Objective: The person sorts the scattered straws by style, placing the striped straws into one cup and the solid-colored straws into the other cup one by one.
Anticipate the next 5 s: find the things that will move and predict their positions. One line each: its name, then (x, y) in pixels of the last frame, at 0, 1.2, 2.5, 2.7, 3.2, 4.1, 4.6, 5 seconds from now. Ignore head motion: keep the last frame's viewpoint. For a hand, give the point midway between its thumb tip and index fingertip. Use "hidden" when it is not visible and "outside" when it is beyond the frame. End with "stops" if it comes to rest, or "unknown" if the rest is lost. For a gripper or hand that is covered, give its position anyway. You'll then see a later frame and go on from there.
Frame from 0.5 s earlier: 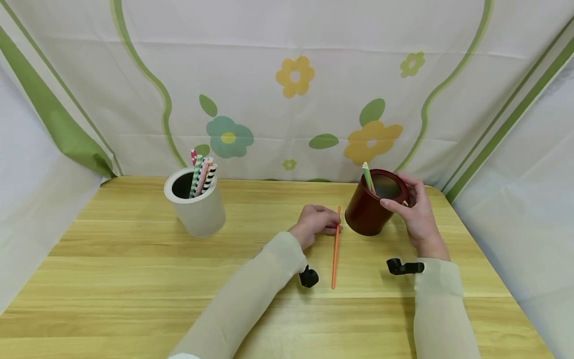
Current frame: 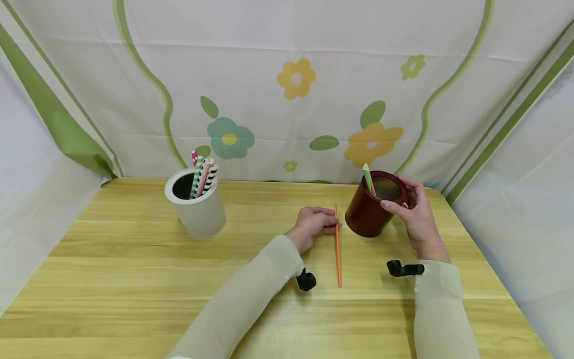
orange straw: (338, 245) (323, 187) (348, 163) (353, 168) (359, 174) (367, 177) stops
left hand: (338, 218) (304, 165) (337, 143) (342, 148) (352, 157) (367, 171) (369, 176) (369, 178)

